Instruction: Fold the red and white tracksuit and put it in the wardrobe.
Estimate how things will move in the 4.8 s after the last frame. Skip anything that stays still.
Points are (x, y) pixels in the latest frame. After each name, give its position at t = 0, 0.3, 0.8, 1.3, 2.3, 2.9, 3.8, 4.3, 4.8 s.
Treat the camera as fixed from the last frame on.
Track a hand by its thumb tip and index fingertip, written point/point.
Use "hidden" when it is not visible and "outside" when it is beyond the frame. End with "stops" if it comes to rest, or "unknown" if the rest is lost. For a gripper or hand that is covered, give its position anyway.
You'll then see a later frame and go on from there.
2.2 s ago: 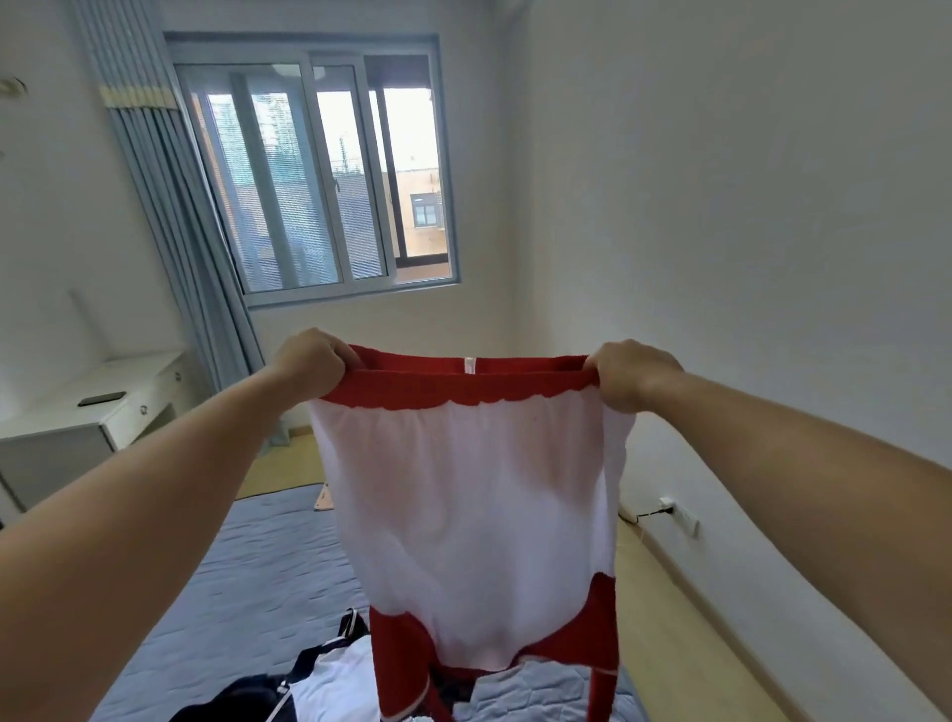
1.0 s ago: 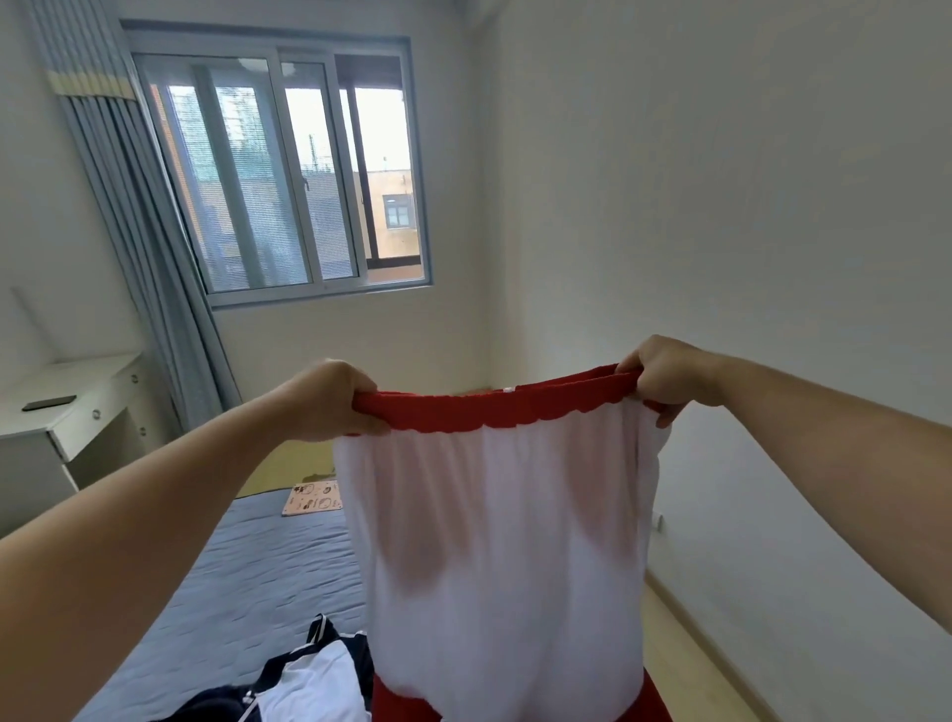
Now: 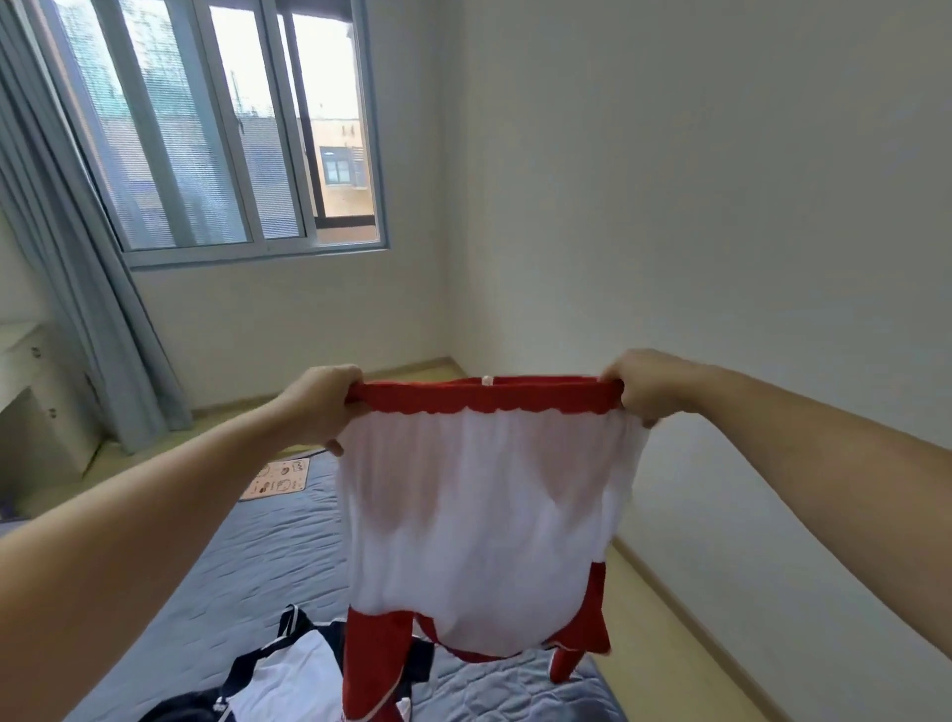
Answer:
red and white tracksuit jacket: (479, 518) (486, 536) (467, 633) (456, 572) (442, 547) (464, 660) (477, 691) (481, 664) (471, 660)
left hand: (358, 415)/(352, 418) (349, 438)/(353, 440) (326, 557)/(339, 557) (337, 464)/(340, 469) (361, 620)/(384, 613) outside outside (508, 659)/(506, 650) (517, 585)/(509, 581)
right hand: (635, 395)/(602, 412) (610, 439)/(588, 449) (607, 527)/(600, 532) (513, 431)/(509, 434) (521, 543)/(497, 531) (572, 718)/outside outside (548, 587)/(547, 581) (539, 553)/(531, 554)

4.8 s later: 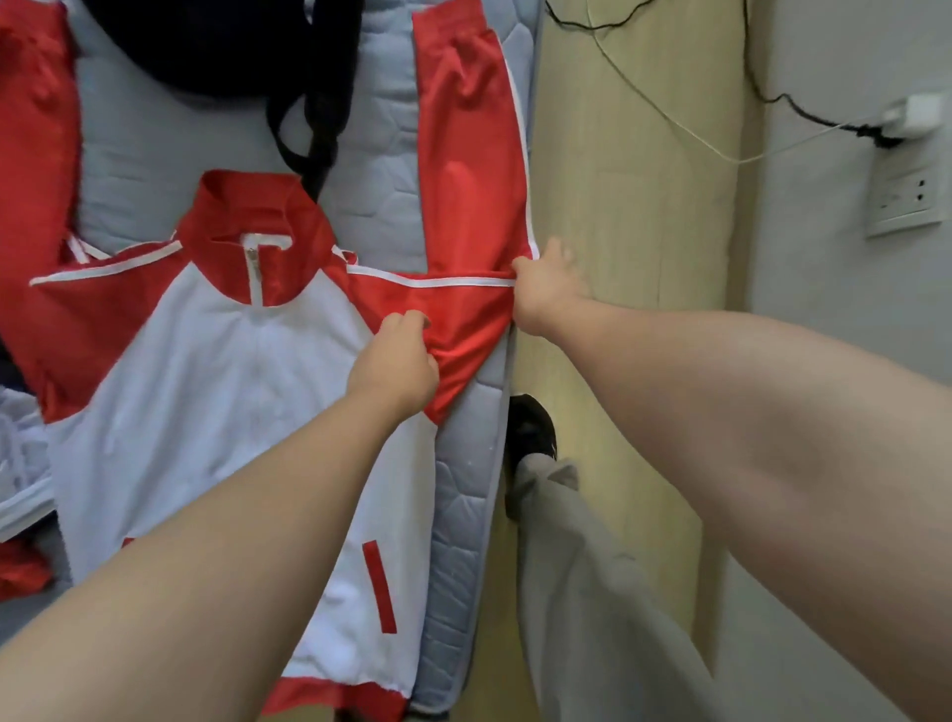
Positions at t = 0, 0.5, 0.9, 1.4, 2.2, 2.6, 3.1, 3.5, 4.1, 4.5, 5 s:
red and white tracksuit jacket: (245, 447) (228, 455) (222, 468) (236, 469) (231, 484) (252, 472) (241, 471) (233, 479) (218, 487) (248, 455) (242, 450)
left hand: (421, 352)/(422, 321) (404, 366)/(408, 317) (335, 389)/(370, 411) (319, 492)/(311, 472) (281, 564)/(281, 547) (192, 574)/(223, 558) (151, 664)/(154, 649) (131, 666)/(115, 665) (260, 574)/(248, 557) (410, 428)/(414, 447) (436, 416)/(443, 444)
right hand: (531, 295)/(520, 276) (426, 366)/(463, 347) (373, 395)/(369, 409) (334, 478)/(327, 464) (201, 504)/(242, 524) (320, 519)/(325, 472) (285, 563)/(291, 514) (270, 559)/(274, 525) (311, 405)/(323, 375) (359, 283)/(345, 271) (350, 276)/(350, 257)

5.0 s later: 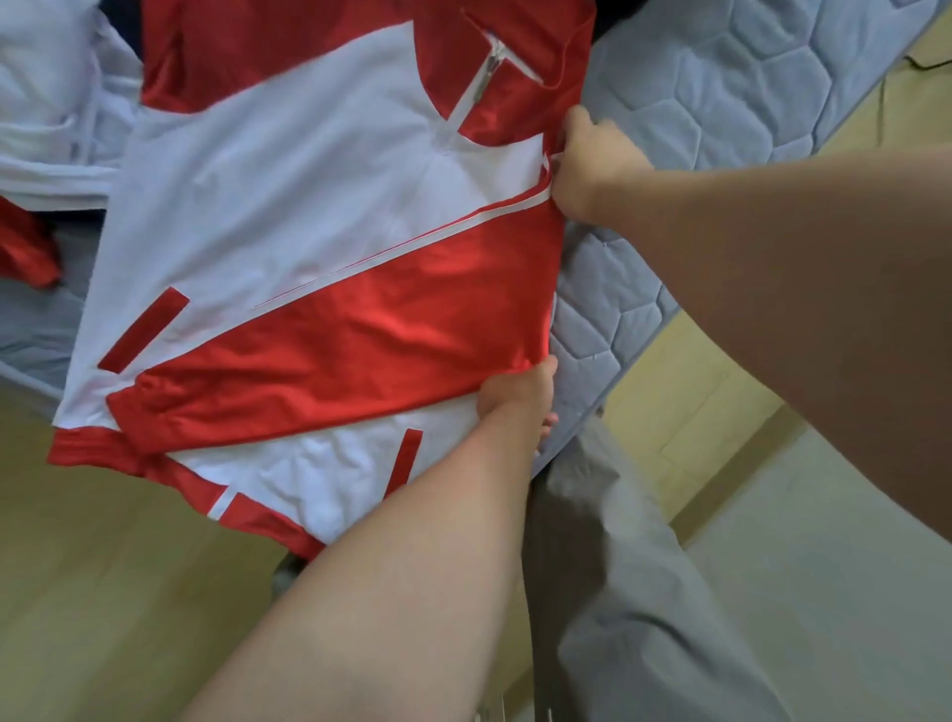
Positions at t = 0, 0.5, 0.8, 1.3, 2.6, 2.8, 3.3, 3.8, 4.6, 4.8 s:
red and white tracksuit jacket: (350, 275) (347, 274) (344, 275) (341, 274) (346, 280) (343, 283) (325, 293) (321, 274) (302, 271) (293, 264)
left hand: (554, 358)/(549, 390) (263, 366)/(195, 379) (251, 393)/(185, 415) (474, 388)/(474, 371) (268, 411)/(211, 409) (236, 432)/(183, 431) (268, 246)/(234, 212) (171, 17)/outside outside outside
right hand: (566, 162)/(573, 140) (540, 230)/(550, 203) (515, 249)/(543, 185) (538, 198)/(572, 151) (426, 357)/(449, 278) (425, 361)/(448, 275) (354, 195)/(364, 147) outside (290, 174)/(303, 112) (287, 179)/(303, 112)

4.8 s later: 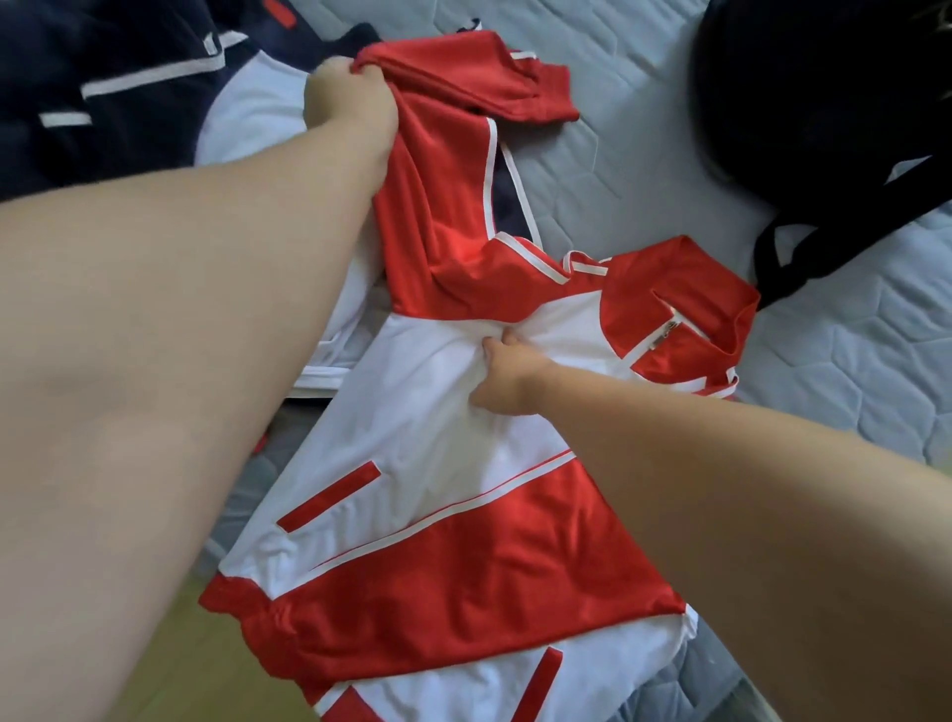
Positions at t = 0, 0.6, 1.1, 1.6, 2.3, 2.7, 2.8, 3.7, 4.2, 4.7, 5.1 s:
red and white tracksuit jacket: (483, 469) (505, 507) (498, 503) (489, 481) (499, 475) (492, 476) (487, 481) (492, 499) (490, 498) (493, 491) (496, 491)
left hand: (359, 62)/(366, 77) (536, 484)/(550, 444) (451, 500)/(460, 502) (458, 649)/(412, 634) outside outside (376, 707)/(368, 667) (381, 353)/(379, 359) (520, 570)/(484, 534) (484, 635)/(459, 594) (407, 634)/(384, 636)
right hand: (478, 387)/(493, 332) (693, 327)/(598, 350) (558, 674)/(532, 679) (481, 665)/(486, 655) (492, 704)/outside (508, 605)/(511, 616) (516, 561)/(523, 564) (602, 341)/(598, 336) (584, 354)/(582, 347) (587, 335)/(604, 326) (525, 470)/(520, 446)

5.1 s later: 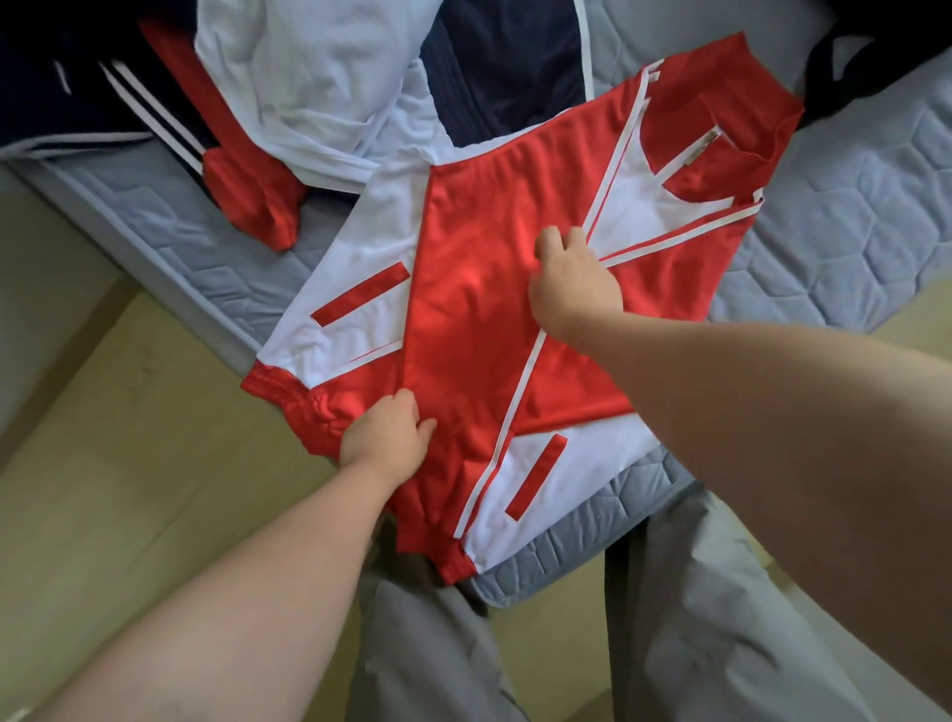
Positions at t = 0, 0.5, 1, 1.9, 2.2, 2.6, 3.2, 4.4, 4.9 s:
red and white tracksuit jacket: (521, 298) (510, 305) (499, 308) (505, 309) (505, 306) (499, 301) (498, 303) (499, 306) (505, 310)
left hand: (434, 416)/(414, 416) (447, 462)/(433, 387) (412, 430)/(425, 360) (445, 455)/(470, 389) (439, 463)/(462, 396) (359, 467)/(333, 460) (404, 500)/(388, 519) (326, 394)/(319, 373) (325, 360)/(311, 335)
right hand: (551, 274)/(548, 252) (401, 240)/(427, 193) (403, 191)/(426, 148) (561, 162)/(611, 129) (557, 186)/(609, 154) (479, 345)/(481, 323) (460, 491)/(428, 458) (456, 545)/(412, 512) (452, 555)/(417, 523)

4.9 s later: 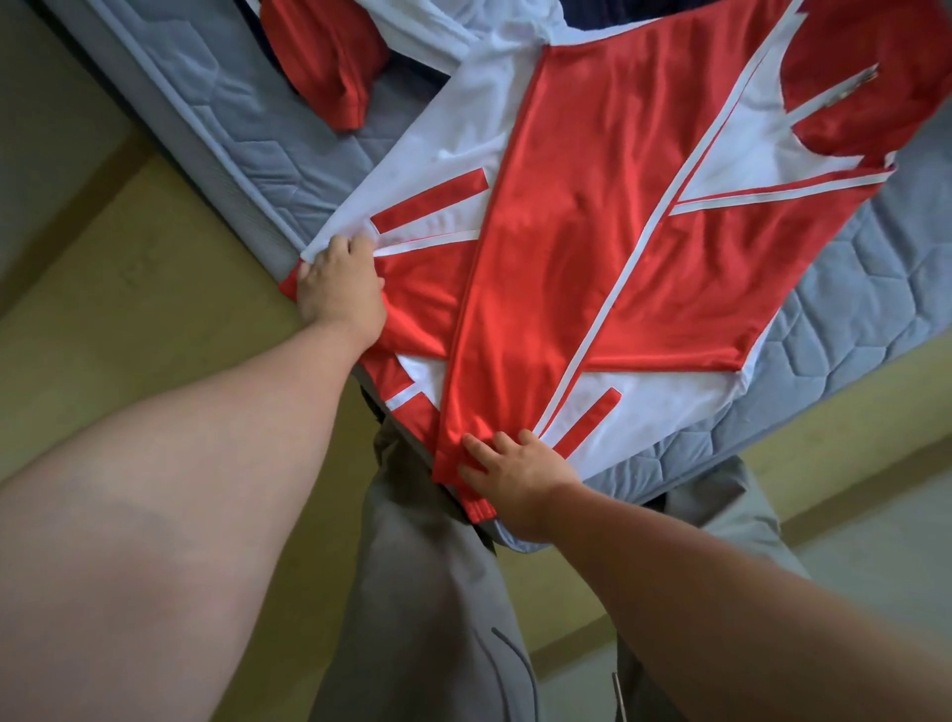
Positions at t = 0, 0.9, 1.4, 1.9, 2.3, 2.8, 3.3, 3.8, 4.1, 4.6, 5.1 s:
red and white tracksuit jacket: (588, 246) (644, 251) (691, 212) (720, 254) (590, 283) (538, 284) (563, 282) (571, 264) (550, 283) (543, 293) (556, 319)
left hand: (375, 273)/(362, 242) outside outside (840, 8)/outside (470, 252)/(500, 235) (416, 307)/(427, 294) (557, 199)/(587, 160) (624, 337)/(626, 324) (508, 434)/(483, 432) (502, 443)/(490, 449) (512, 460)/(457, 447)
right hand: (490, 496)/(454, 460) (883, 170)/(884, 196) outside/(943, 134) (879, 180)/(860, 208) (535, 373)/(575, 366) (519, 407)/(511, 391) (698, 315)/(710, 289) (710, 348)/(725, 348) (716, 354)/(722, 345) (722, 352)/(732, 342) (746, 361)/(756, 345)

